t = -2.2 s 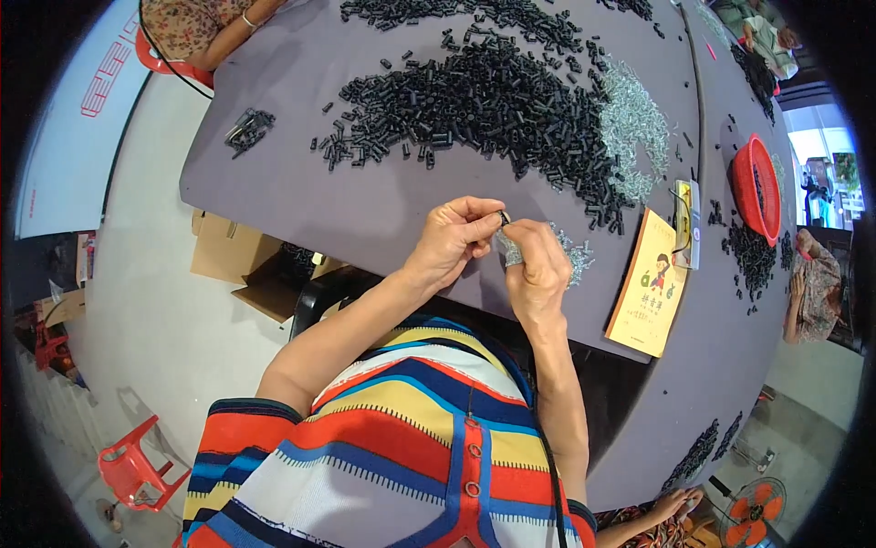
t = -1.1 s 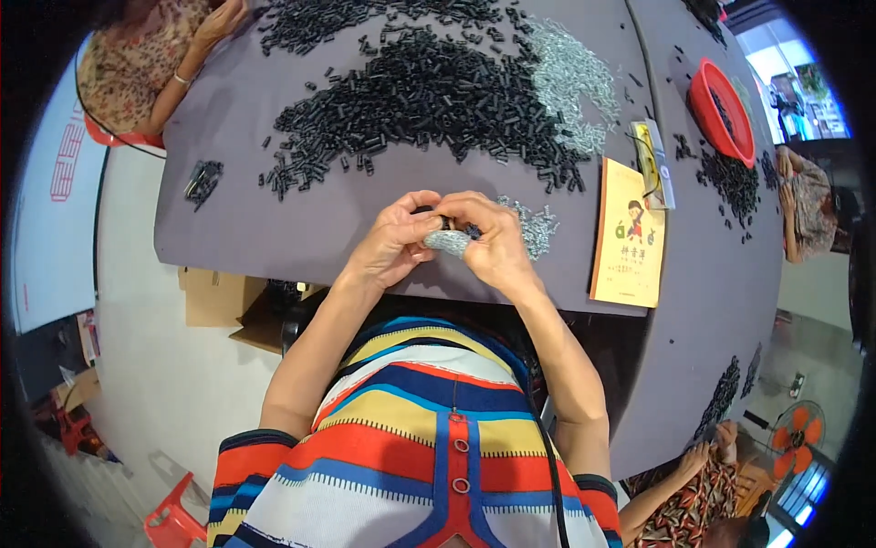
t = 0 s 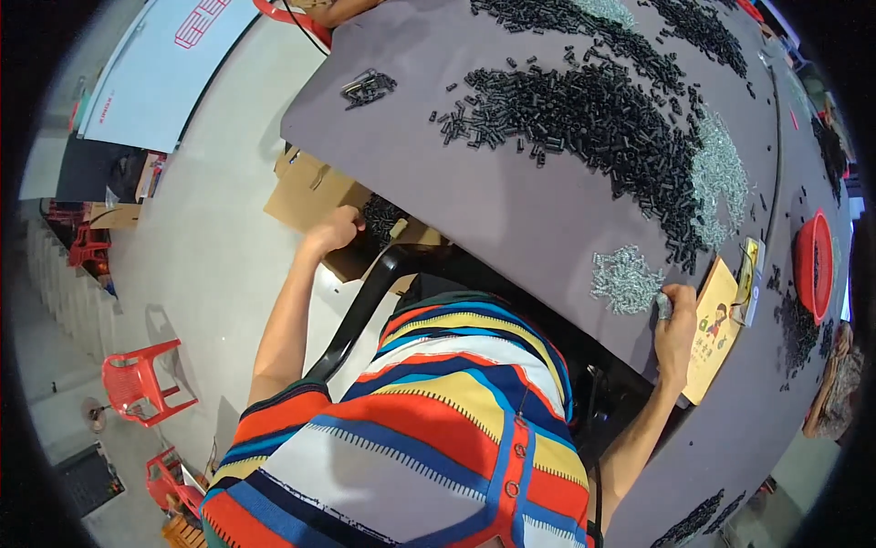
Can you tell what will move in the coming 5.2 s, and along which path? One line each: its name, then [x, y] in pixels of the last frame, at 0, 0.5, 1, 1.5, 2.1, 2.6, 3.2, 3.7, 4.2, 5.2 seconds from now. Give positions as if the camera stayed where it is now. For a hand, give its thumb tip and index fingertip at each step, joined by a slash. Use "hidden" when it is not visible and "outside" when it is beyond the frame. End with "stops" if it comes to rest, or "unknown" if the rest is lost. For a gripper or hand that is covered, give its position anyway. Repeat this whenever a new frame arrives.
left hand: [348, 227]/[357, 227] [398, 235]/[393, 232] [615, 302]/[618, 296] [644, 298]/[641, 297] [646, 295]/[642, 294] [644, 293]/[638, 297] [641, 286]/[634, 293] [645, 272]/[622, 292] [636, 273]/[620, 287] [559, 196]/[564, 191]
right hand: [668, 309]/[669, 294] [662, 305]/[663, 292] [661, 324]/[669, 299] [643, 332]/[654, 301] [648, 326]/[658, 295] [646, 317]/[656, 290] [645, 301]/[647, 297] [651, 310]/[658, 298] [631, 297]/[638, 278] [599, 300]/[600, 277]

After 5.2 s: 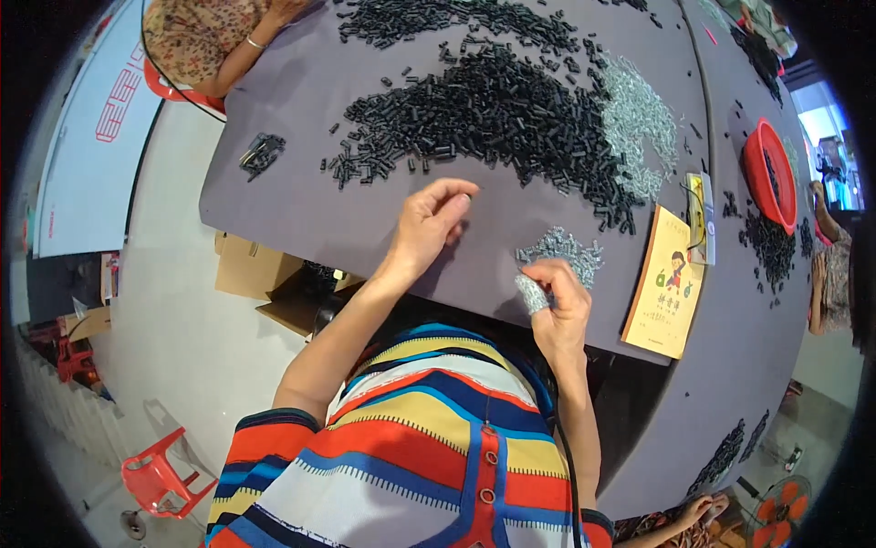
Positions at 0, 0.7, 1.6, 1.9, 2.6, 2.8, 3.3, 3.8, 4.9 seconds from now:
small black plastic tube piece: hidden [518, 253] [487, 222] [487, 223] [485, 219] [488, 217] [518, 240] [520, 245] [520, 254]
left hand: [466, 202]/[472, 194] [510, 241]/[518, 241] [476, 214]/[485, 212] [476, 214]/[485, 212] [474, 212]/[482, 208] [478, 210]/[486, 206] [507, 237]/[517, 227] [509, 249]/[516, 232] [513, 255]/[515, 227]
right hand: [537, 293]/[529, 272] [534, 285]/[530, 263] [532, 177]/[515, 154] [536, 177]/[528, 161] [528, 179]/[521, 159] [531, 224]/[522, 207] [529, 269]/[533, 254] [530, 272]/[535, 263] [516, 280]/[539, 253]

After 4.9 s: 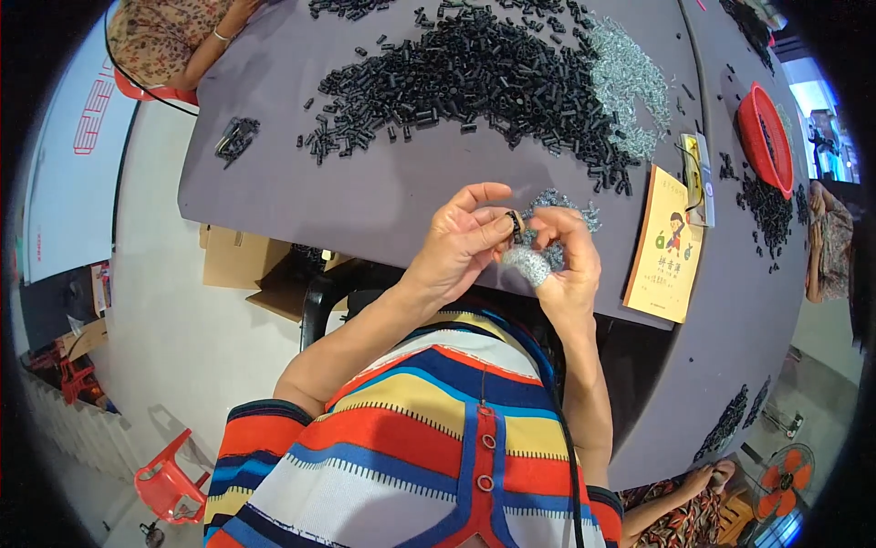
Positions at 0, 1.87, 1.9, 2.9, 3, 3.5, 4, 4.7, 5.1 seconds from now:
left hand: [506, 219]/[506, 190] [426, 191]/[424, 185] [417, 189]/[415, 181] [418, 147]/[411, 144] [429, 154]/[423, 152] [470, 135]/[465, 126] [456, 154]/[456, 142] [446, 142]/[454, 129] [465, 156]/[465, 148]
right hand: [511, 246]/[534, 216] [610, 246]/[607, 226] stops

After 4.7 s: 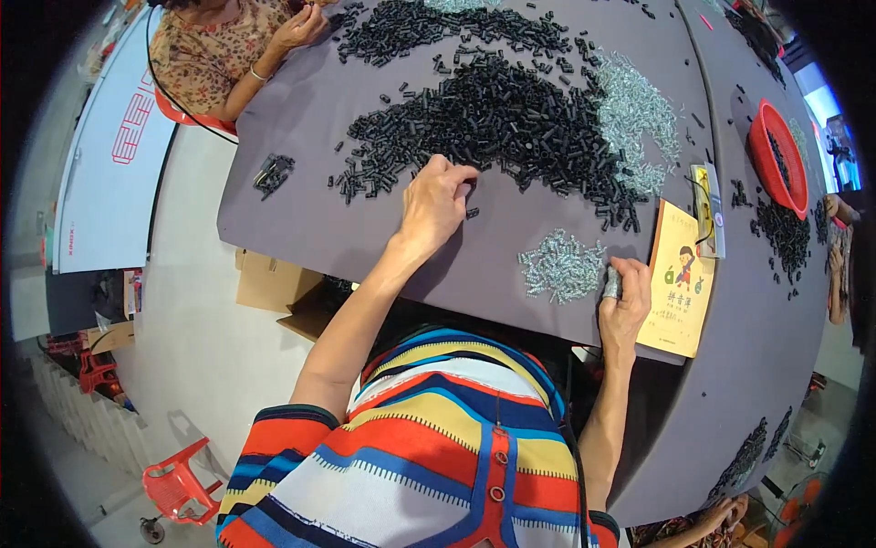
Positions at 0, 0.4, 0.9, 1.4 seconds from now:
small black plastic tube piece: hidden [485, 191] [509, 226] [524, 268]
left hand: [464, 186]/[471, 174] [481, 199]/[481, 192] [502, 231]/[513, 214] [519, 271]/[524, 260]
right hand: [619, 285]/[618, 261] [619, 289]/[617, 264] [607, 286]/[609, 260] [554, 293]/[536, 258]

